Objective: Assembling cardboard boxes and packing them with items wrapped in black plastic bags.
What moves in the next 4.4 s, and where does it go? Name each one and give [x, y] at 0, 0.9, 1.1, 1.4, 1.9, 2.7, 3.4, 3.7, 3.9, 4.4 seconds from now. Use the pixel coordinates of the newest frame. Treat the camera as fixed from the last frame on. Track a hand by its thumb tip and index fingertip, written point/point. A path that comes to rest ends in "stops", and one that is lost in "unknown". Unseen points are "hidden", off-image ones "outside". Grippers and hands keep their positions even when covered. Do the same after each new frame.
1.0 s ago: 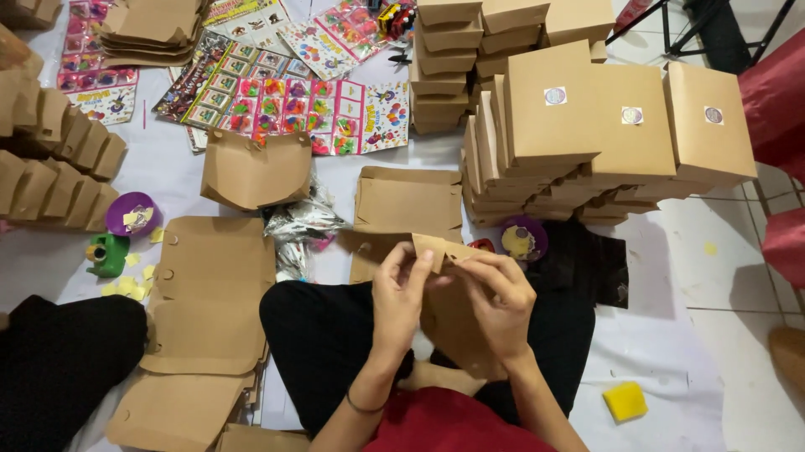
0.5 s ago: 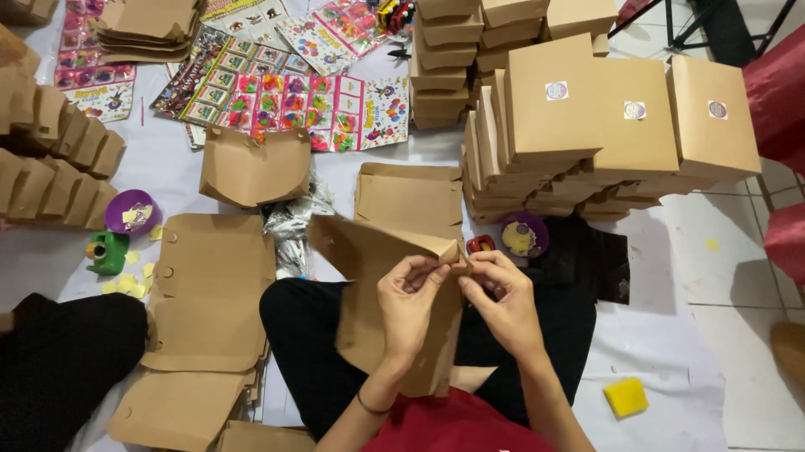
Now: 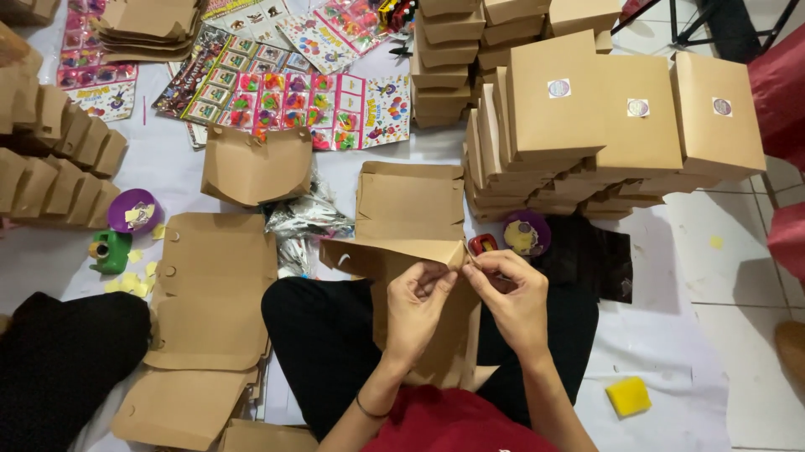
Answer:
partly folded brown cardboard box: [434, 295] [432, 288] [413, 268] [418, 278] [407, 266] [405, 302] [399, 307] [398, 305] [391, 308] [393, 264]
left hand: [454, 275]/[452, 272] [457, 271]/[454, 271] [462, 273]/[459, 272] [460, 278]/[460, 266] [463, 275]/[463, 271] [457, 285]/[457, 265] [466, 297]/[474, 285] [466, 290]/[472, 290] [464, 289]/[463, 287] [444, 273]/[444, 270]
right hand: [465, 268]/[467, 266] [467, 261]/[476, 254] [472, 266]/[473, 259] [480, 266]/[478, 258] [483, 272]/[478, 264] [483, 280]/[489, 262] [477, 293]/[483, 271] [468, 297]/[467, 286] [464, 297]/[462, 284] [460, 303]/[449, 265]

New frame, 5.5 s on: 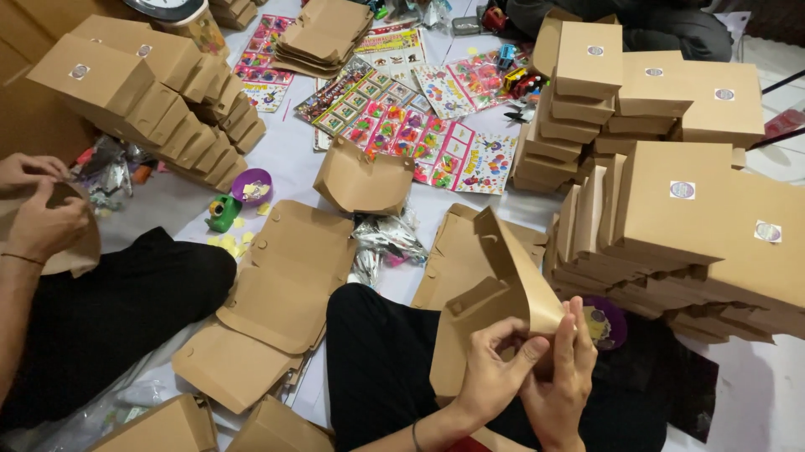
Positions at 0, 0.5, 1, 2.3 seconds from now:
left hand: [547, 347]/[545, 340] [541, 334]/[527, 354] [544, 339]/[537, 352] [553, 345]/[546, 347]

